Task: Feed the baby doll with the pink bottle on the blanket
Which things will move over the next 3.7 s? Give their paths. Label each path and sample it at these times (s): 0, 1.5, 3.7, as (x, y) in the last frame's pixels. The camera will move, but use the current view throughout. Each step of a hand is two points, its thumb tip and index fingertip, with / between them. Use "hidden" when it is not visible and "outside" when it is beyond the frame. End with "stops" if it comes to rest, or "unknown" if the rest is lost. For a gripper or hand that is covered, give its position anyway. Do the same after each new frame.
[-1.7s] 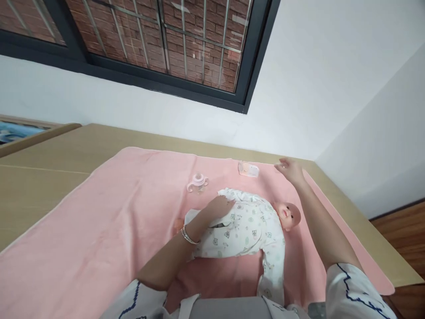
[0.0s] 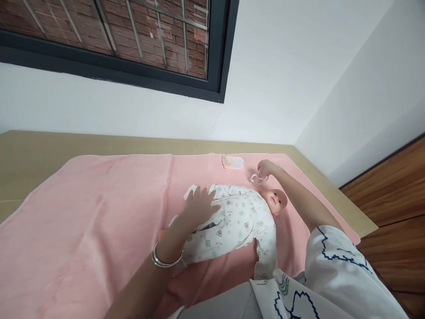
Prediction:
left hand: (217, 205)/(214, 192) (240, 214)/(239, 198) (244, 218)/(241, 200)
right hand: (263, 178)/(260, 175) (284, 191)/(278, 193) unknown

